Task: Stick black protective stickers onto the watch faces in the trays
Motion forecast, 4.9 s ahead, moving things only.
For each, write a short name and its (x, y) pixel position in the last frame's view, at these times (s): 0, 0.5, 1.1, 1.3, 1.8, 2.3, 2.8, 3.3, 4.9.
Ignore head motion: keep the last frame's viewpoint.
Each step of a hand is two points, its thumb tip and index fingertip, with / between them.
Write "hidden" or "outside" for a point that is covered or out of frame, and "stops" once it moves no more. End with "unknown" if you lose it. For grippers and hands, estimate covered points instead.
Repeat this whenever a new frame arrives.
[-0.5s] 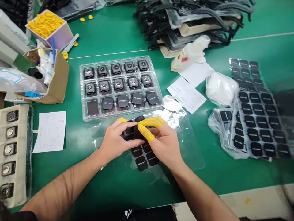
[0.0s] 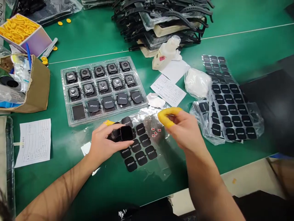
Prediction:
black square smartwatch body: (126, 133) (125, 135) (129, 137) (133, 142) (126, 135) (129, 136) (129, 136) (130, 136) (78, 114)
small white wiping cloth: (156, 101) (129, 129) (149, 116) (151, 112) stops
clear sheet of black stickers: (138, 144) (138, 144) (138, 144) (138, 144) (136, 146) (137, 151) stops
black protective sticker: hidden hidden hidden hidden hidden (130, 136) (130, 136) (131, 136) (78, 114)
left hand: (131, 141)/(125, 128) (131, 141)/(125, 130) (135, 145)/(128, 131) (138, 149)/(134, 136) (134, 144)/(126, 131) (135, 143)/(128, 129) (137, 145)/(127, 130) (138, 147)/(127, 131) (130, 139)/(127, 135)
right hand: (153, 117)/(155, 119) (135, 128)/(136, 130) (145, 119)/(143, 111) (138, 128)/(133, 122) (147, 122)/(148, 125) (128, 135)/(132, 131) (128, 137)/(132, 130) (128, 136)/(133, 131) (73, 97)/(76, 93)

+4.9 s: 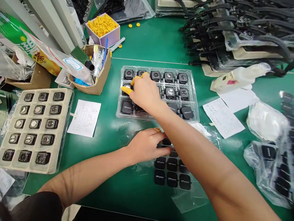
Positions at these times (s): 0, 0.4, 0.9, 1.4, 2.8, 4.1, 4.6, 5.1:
black square smartwatch body: (127, 90) (146, 106) (178, 140) (177, 142) (179, 146) (180, 156) (179, 156) (180, 154)
small white wiping cloth: (199, 129) (199, 129) (199, 129) (199, 129) (196, 133) (217, 135) stops
clear sheet of black stickers: (172, 165) (172, 165) (172, 165) (172, 165) (172, 165) (182, 166) (180, 165) (178, 162)
black protective sticker: hidden hidden hidden hidden hidden (177, 135) (178, 132) (185, 137)
left hand: (170, 148)/(168, 143) (174, 147)/(171, 137) (176, 149)/(177, 134) (177, 150)/(177, 137) (176, 152)/(176, 141) (178, 166)/(181, 148) (177, 167)/(182, 150) (178, 164)/(180, 147)
right hand: (125, 89)/(130, 86) (146, 109)/(151, 105) (174, 142)/(176, 132) (232, 152)/(215, 148) (198, 134)/(194, 134) (188, 134)/(180, 133) (191, 131)/(183, 133) (189, 134)/(187, 133)

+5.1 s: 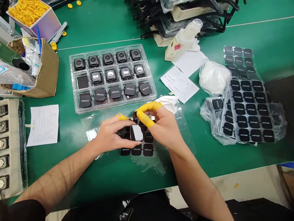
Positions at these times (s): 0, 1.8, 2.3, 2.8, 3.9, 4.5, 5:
black square smartwatch body: (136, 133) (131, 123) (130, 124) (130, 123) (137, 129) stops
clear sheet of black stickers: (138, 140) (142, 132) stops
black protective sticker: (136, 115) (134, 153) (130, 155) hidden (137, 128) stops
left hand: (139, 142)/(137, 126) (138, 129)/(130, 118) (137, 129)/(130, 117) (137, 128)/(130, 116) (139, 135)/(136, 123) stops
right hand: (137, 112)/(139, 112) (136, 151)/(136, 152) (135, 154)/(135, 155) (133, 161)/(136, 160) (135, 126)/(140, 123) (133, 126)/(140, 123) (135, 115)/(139, 110)

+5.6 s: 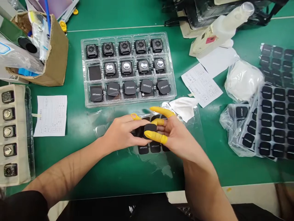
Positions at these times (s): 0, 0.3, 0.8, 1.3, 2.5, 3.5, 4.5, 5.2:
black square smartwatch body: (150, 131) (137, 98) (93, 71) stops
black square smartwatch body: (110, 69) (110, 69) (109, 72) (110, 75) (143, 123) (144, 127) stops
small white wiping cloth: (184, 107) (184, 107) (184, 107) (184, 107) (182, 105) (189, 101) stops
clear sheet of black stickers: (154, 138) (154, 138) (154, 138) (154, 138) (154, 138) (153, 129) (152, 134) (152, 134)
black protective sticker: (150, 130) (137, 98) (93, 71) stops
left hand: (151, 138)/(151, 125) (153, 138)/(150, 122) (151, 135)/(150, 124) (148, 131)/(149, 122) (146, 131)/(143, 117) (148, 133)/(146, 119) stops
right hand: (149, 134)/(150, 111) (133, 96)/(138, 89) (108, 73)/(114, 63) (101, 81)/(114, 73) (186, 103)/(187, 106) (171, 115)/(171, 108) (150, 125)/(153, 121) (147, 125)/(150, 121)

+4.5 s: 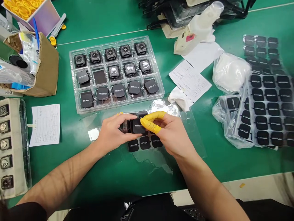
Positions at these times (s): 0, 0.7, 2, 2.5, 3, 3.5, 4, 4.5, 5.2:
black square smartwatch body: (137, 126) (136, 127) (136, 129) (139, 95) (98, 77) stops
black square smartwatch body: (114, 72) (114, 72) (114, 72) (114, 72) (114, 76) (133, 119) (130, 121) (131, 121) (133, 123)
small white wiping cloth: (180, 98) (180, 98) (180, 98) (180, 98) (180, 98) (180, 98) (180, 98) (174, 103) (157, 105)
clear sheet of black stickers: (144, 133) (144, 133) (144, 133) (139, 138) (127, 139) (129, 132) stops
black protective sticker: (139, 126) (137, 127) (136, 128) (139, 94) (98, 77) stops
left hand: (140, 133)/(137, 119) (141, 134)/(137, 119) (140, 135)/(138, 121) (139, 130)/(137, 119) (129, 125)/(139, 124) (139, 131)/(131, 109) (136, 129)/(131, 114) (135, 129)/(132, 114) (137, 131)/(134, 117)
right hand: (137, 125)/(142, 121) (136, 125)/(141, 122) (131, 122)/(138, 110) (134, 89)/(141, 88) (112, 78)/(118, 72) (130, 119)/(140, 109) (162, 120)/(164, 122) (165, 105)/(168, 107) (153, 106)/(153, 107)

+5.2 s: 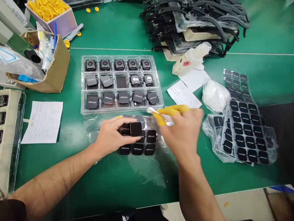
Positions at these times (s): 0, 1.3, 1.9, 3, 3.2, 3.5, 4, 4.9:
black square smartwatch body: (136, 129) (138, 133) (138, 133) (121, 83) stops
black square smartwatch body: (135, 80) (135, 80) (135, 80) (139, 83) (141, 88) (137, 131) (137, 131) (134, 132)
small white wiping cloth: (158, 115) (169, 105) (169, 105) (169, 105) (169, 105) (169, 105) (169, 105) (142, 130)
black protective sticker: hidden (140, 133) (138, 133) (121, 83) stops
right hand: (155, 116)/(155, 116) (138, 131)/(143, 128) (137, 130)/(144, 125) (131, 85)/(137, 80) (134, 92)/(142, 86) (134, 132)/(140, 125) (141, 126)/(145, 130) (137, 134)/(134, 137)

